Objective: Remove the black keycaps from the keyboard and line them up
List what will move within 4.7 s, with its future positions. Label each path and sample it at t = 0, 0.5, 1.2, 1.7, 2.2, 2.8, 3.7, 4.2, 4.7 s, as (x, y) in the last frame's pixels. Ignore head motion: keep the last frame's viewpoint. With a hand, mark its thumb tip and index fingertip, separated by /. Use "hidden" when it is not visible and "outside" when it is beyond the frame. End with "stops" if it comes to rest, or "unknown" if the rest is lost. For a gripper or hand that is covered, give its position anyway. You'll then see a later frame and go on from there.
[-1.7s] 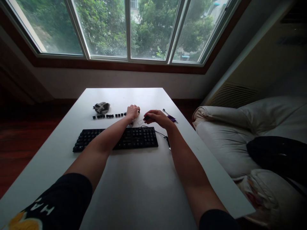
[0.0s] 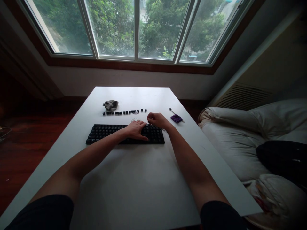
wire keycap puller with black handle: (149, 121) (149, 118) (153, 116) (156, 115) (159, 114) (162, 115) (144, 114) (101, 117) (93, 115)
black keycap: hidden (147, 123) (149, 118) (150, 116) (149, 113) (149, 108) (148, 111) stops
left hand: (148, 139)/(148, 125) (146, 132)/(146, 120) (148, 117)/(150, 117) (152, 115)/(151, 119) (149, 112)/(151, 114) (150, 111)/(151, 110) (102, 117)/(104, 117) (91, 124)/(95, 122) (91, 125)/(95, 120)
right hand: (148, 120)/(148, 120) (149, 118)/(148, 116) (153, 113)/(153, 113) (157, 111)/(156, 112) (160, 109)/(160, 110) (164, 111)/(164, 112) (145, 113)/(146, 112) (100, 114)/(102, 115) (90, 113)/(91, 114)

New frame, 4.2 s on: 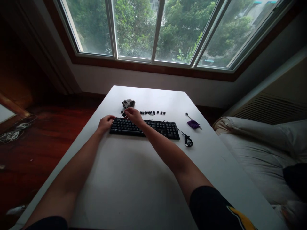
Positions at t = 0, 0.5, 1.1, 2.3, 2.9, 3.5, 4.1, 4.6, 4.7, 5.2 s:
wire keycap puller with black handle: (124, 115) (116, 112) (113, 114) (121, 115) (124, 117) (153, 114) (155, 117) (131, 114) (126, 114) (118, 114)
black keycap: hidden hidden (114, 120) (117, 117) (120, 118) (116, 115) stops
left hand: (113, 120)/(116, 118) (112, 121)/(115, 117) (111, 120)/(115, 118) (117, 117)/(119, 119) (117, 115)/(121, 119) (117, 117)/(117, 115) (118, 115)/(119, 113) (113, 116)/(116, 116) (115, 119)/(117, 118) (115, 120)/(118, 119)
right hand: (124, 112)/(125, 112) (114, 110)/(114, 111) (113, 114)/(113, 114) (121, 113)/(121, 113) (127, 116)/(126, 115) (153, 111)/(154, 112) (156, 114)/(156, 115) (131, 111)/(132, 112) (124, 111)/(126, 113) (117, 111)/(118, 114)

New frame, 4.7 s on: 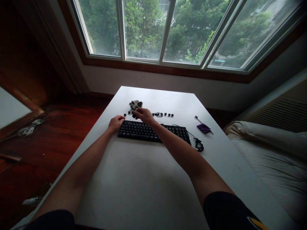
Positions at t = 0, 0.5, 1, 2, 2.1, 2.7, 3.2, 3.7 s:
wire keycap puller with black handle: (135, 116) (127, 115) (129, 116) (130, 119) (130, 119) (134, 118) (140, 121) (141, 121)
black keycap: hidden hidden (127, 122) (127, 121) (126, 121) (129, 119) (126, 112) (128, 113)
left hand: (123, 119)/(125, 119) (123, 120)/(126, 119) (124, 120)/(126, 120) (126, 124)/(128, 123) (126, 123)/(128, 123) (128, 118)/(130, 121) (126, 114)/(128, 111) (127, 116)/(130, 114)
right hand: (133, 112)/(134, 114) (126, 112)/(127, 115) (128, 112)/(129, 114) (129, 119)/(128, 117) (131, 119)/(129, 118) (135, 116)/(134, 115) (142, 119)/(141, 119) (144, 119)/(143, 119)

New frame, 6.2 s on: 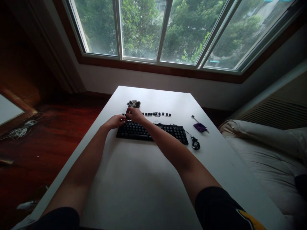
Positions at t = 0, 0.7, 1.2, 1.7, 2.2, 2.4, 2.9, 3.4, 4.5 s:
wire keycap puller with black handle: (128, 116) (128, 117) (133, 119) (137, 118) (142, 119) (143, 119) (143, 119) (142, 118) (129, 117)
black keycap: hidden (127, 122) (128, 121) (133, 118) (127, 114) (128, 113) (129, 113) (129, 115) hidden
left hand: (124, 122)/(127, 122) (125, 124)/(127, 123) (127, 122)/(129, 122) (131, 118)/(134, 121) (128, 116)/(129, 115) (129, 115)/(130, 114) (131, 114)/(131, 115) (126, 114)/(128, 115) (128, 124)/(130, 122)
right hand: (126, 115)/(127, 114) (128, 116)/(127, 116) (134, 117)/(135, 117) (140, 113)/(141, 114) (145, 116)/(146, 117) (145, 116)/(146, 117) (146, 116)/(147, 117) (145, 116)/(146, 116) (129, 116)/(129, 117)

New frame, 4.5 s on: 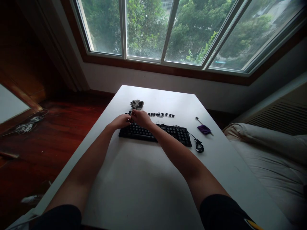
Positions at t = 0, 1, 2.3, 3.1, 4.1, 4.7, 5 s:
wire keycap puller with black handle: (132, 116) (141, 118) (147, 119) (148, 119) stops
black keycap: (131, 122) (137, 119) (135, 114) (138, 113) (137, 112) (137, 113) (136, 115)
left hand: (131, 124)/(133, 122) (136, 120)/(138, 121) (134, 118)/(137, 114) (135, 116)/(138, 115) (137, 115)/(139, 115) (137, 116)/(138, 114) (134, 115)/(137, 114)
right hand: (132, 116)/(132, 116) (144, 114)/(144, 115) (151, 117)/(150, 117) (151, 117)/(151, 117) (151, 117)/(151, 118) (152, 116)/(152, 116) (152, 115)/(152, 115)

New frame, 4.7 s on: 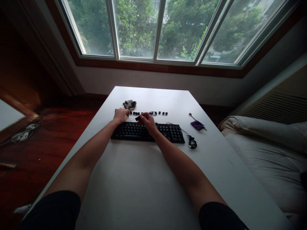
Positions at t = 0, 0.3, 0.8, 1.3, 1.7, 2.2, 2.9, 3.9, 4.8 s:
wire keycap puller with black handle: (138, 118) (139, 118) (132, 116) (126, 117) (124, 119) (125, 119) (127, 118) (136, 118) (139, 118)
black keycap: hidden hidden hidden hidden hidden (127, 125) (126, 123) (132, 121) (136, 121)
left hand: (128, 116)/(130, 114) (126, 116)/(128, 114) (126, 122)/(127, 122) (125, 124)/(126, 124) (125, 126)/(126, 124) (124, 125)/(126, 125) (125, 126)/(127, 125) (130, 121)/(133, 123) (134, 123)/(137, 125)
right hand: (140, 115)/(141, 116) (141, 114)/(142, 114) (131, 113)/(132, 114) (126, 117)/(126, 117) (125, 119)/(123, 119) (126, 121)/(124, 120) (126, 118)/(126, 118) (138, 116)/(139, 116) (142, 116)/(142, 116)

